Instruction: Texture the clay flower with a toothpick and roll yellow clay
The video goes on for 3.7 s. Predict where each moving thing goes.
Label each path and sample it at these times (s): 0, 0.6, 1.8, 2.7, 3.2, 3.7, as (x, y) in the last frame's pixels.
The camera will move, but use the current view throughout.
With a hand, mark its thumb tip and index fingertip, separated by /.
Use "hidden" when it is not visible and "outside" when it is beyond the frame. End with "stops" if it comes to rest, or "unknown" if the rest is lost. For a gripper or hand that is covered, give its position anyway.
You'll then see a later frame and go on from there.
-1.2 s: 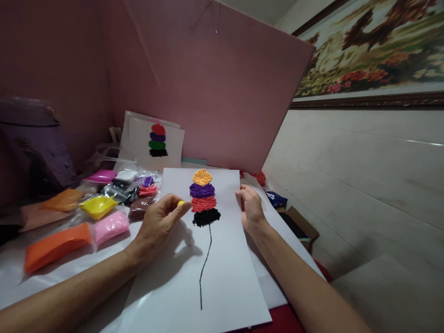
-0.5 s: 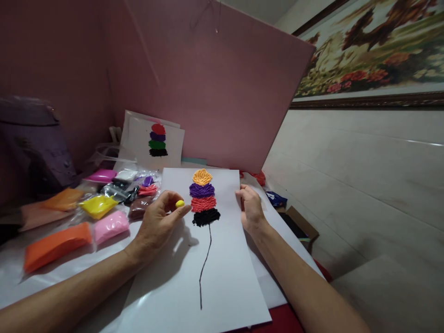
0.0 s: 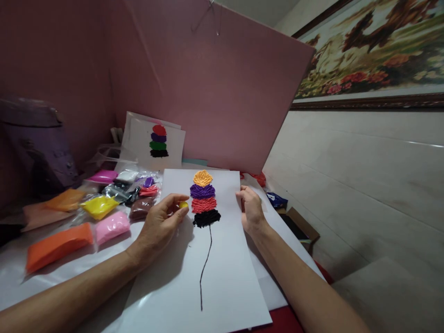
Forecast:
small yellow clay ball: (183, 204) (185, 204) hidden (189, 211) (188, 210) (187, 207)
left hand: (189, 205)/(189, 199) (189, 203)/(191, 202) (195, 205)/(184, 227) (197, 210)/(189, 218) (194, 212)/(191, 208) (191, 206)/(192, 210)
right hand: (237, 196)/(239, 192) (236, 195)/(238, 191) (233, 197)/(232, 194) (231, 201)/(230, 194) (226, 201)/(224, 193) (227, 197)/(227, 191)

